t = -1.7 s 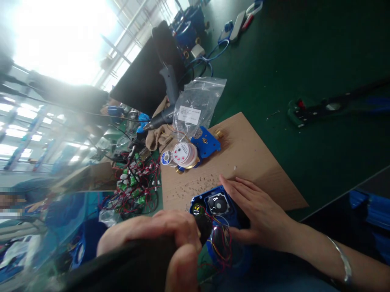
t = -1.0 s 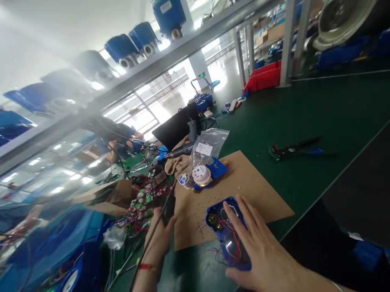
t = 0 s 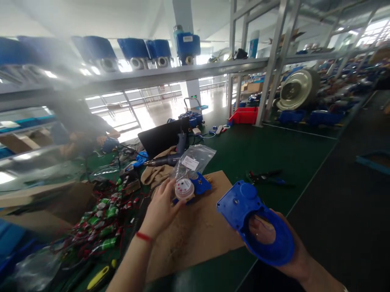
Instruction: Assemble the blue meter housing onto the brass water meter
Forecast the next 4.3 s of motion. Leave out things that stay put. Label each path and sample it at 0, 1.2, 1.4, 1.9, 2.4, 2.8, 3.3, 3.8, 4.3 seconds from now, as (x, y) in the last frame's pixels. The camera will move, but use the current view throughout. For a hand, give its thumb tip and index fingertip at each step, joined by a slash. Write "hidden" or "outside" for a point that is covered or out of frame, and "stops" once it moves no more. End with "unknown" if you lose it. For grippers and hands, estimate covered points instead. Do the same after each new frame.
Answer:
blue meter housing with wires: (254, 222) (241, 201) (235, 194) (218, 203) (204, 211) (205, 211) (205, 213) (205, 215) (205, 216)
brass water meter with white dial: (189, 188) (220, 245) (220, 246) (225, 259) stops
left hand: (184, 199)/(177, 182) (201, 246)/(202, 241) (206, 240)/(214, 231) (208, 215)/(212, 216) (199, 212)/(202, 214) (200, 213)/(202, 218) (201, 211)/(203, 208) (203, 208)/(204, 209) (202, 208)/(204, 213)
right hand: (271, 210)/(238, 221) (249, 190)/(242, 191) (239, 185)/(234, 187) (210, 188)/(209, 199) (194, 198)/(195, 207) (195, 196)/(195, 209) unknown

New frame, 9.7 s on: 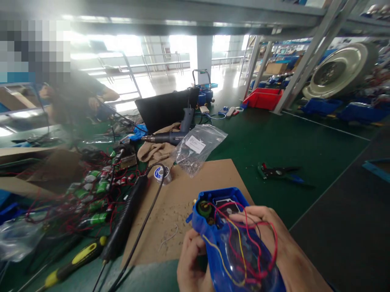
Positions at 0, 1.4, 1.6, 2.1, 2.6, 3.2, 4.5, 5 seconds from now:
blue meter housing with wires: (235, 242) (228, 214) (228, 213) (229, 211) (226, 212) (225, 206) (225, 215) (223, 217)
left hand: (213, 243)/(214, 246) (212, 220)/(219, 209) (212, 219)/(218, 208) (217, 222)/(220, 212) unknown
right hand: (238, 270)/(231, 217) (204, 185)/(222, 213) (204, 186)/(222, 212) (210, 183)/(226, 214) (210, 185)/(225, 212) (201, 186)/(218, 203) (198, 197)/(213, 206) (198, 196)/(215, 213)

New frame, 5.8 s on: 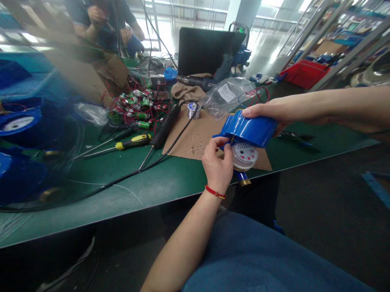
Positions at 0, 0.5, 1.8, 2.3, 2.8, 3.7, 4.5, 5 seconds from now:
blue meter housing with wires: (250, 129) (243, 134) (248, 136) (244, 139) (245, 142) stops
right hand: (239, 110)/(246, 127) (242, 140)/(246, 126) (240, 123)/(240, 124) (244, 118)/(245, 123) (246, 123)/(247, 124) (244, 122)/(243, 123) (243, 123)/(241, 123) (244, 127)/(241, 123)

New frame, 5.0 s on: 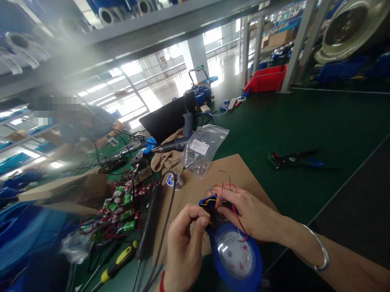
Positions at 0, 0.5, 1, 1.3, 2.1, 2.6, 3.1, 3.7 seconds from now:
blue meter housing with wires: (232, 243) (228, 239) (232, 240) (243, 244) (225, 224) (223, 225) (227, 231) (222, 232)
brass water meter with white dial: (236, 254) (233, 250) (238, 252) (253, 266) (228, 236) (226, 237) (231, 245) (227, 249)
left hand: (202, 217)/(206, 226) (199, 219)/(197, 206) (204, 223)/(202, 216) (211, 244)/(211, 224) (193, 214)/(199, 202) (200, 215)/(202, 212) (203, 219)/(211, 219) (196, 218)/(202, 214)
right hand: (222, 207)/(215, 205) (233, 203)/(222, 191) (231, 205)/(228, 194) (237, 210)/(227, 202) (213, 197)/(216, 203) (215, 197)/(214, 198) (220, 196)/(220, 198) (220, 261)/(212, 223)

